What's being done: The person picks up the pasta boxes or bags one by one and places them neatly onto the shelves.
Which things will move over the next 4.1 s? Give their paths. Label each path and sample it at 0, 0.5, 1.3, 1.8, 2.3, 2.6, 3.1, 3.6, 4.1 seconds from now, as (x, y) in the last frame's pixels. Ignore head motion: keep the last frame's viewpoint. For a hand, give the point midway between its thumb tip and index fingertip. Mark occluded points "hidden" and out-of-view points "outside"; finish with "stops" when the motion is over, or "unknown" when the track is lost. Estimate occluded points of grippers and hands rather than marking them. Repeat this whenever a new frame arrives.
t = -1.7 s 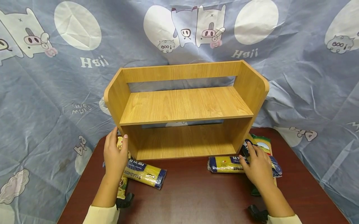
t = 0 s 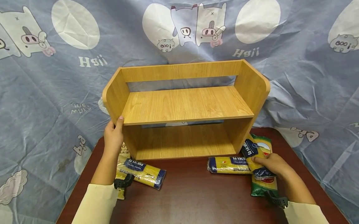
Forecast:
blue and yellow La Sicilia spaghetti bag: (255, 157) (256, 158) (258, 155) (260, 150) (266, 144) (269, 142) (272, 136) (281, 127) (273, 124)
right hand: (261, 162) (261, 162) (266, 158) (267, 155) (273, 153) (277, 151) (280, 147) (288, 142) (281, 141)

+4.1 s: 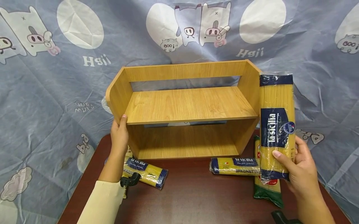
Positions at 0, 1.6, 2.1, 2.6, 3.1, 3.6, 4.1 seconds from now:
blue and yellow La Sicilia spaghetti bag: (277, 126) (247, 124) (247, 120) (247, 115) (247, 115) (244, 111) (242, 107)
right hand: (285, 143) (260, 132) unknown

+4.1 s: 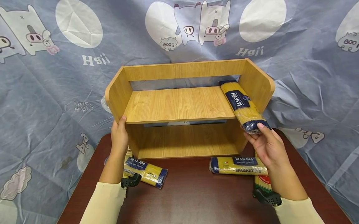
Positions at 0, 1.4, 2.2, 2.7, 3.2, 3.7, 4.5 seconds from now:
right hand: (261, 121) (268, 127) (268, 142) (260, 158) (251, 168) (250, 171) (251, 163)

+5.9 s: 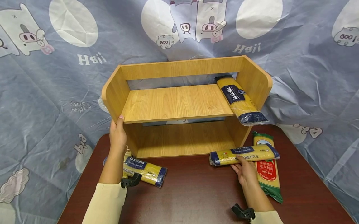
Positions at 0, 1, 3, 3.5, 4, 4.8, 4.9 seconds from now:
blue and yellow La Sicilia spaghetti bag: (245, 155) (245, 156) hidden hidden hidden (269, 144) (267, 143)

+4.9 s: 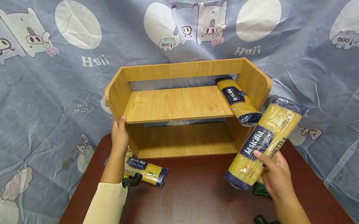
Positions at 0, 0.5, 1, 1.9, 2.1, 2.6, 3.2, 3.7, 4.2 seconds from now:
blue and yellow La Sicilia spaghetti bag: (266, 143) (248, 142) (229, 143) (224, 139) (224, 137) (222, 131) (223, 125) (224, 122) (223, 119)
right hand: (261, 146) (245, 144) (231, 144) (226, 135) (226, 132) (227, 126) (230, 121) (234, 118) (238, 122)

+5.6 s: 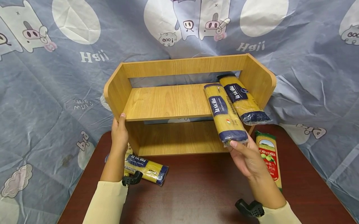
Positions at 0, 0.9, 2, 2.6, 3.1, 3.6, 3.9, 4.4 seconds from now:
blue and yellow La Sicilia spaghetti bag: (223, 113) (222, 108) (219, 100) stops
right hand: (236, 131) (235, 128) (230, 119) (230, 121) (235, 129) (244, 135) (249, 139) (260, 146)

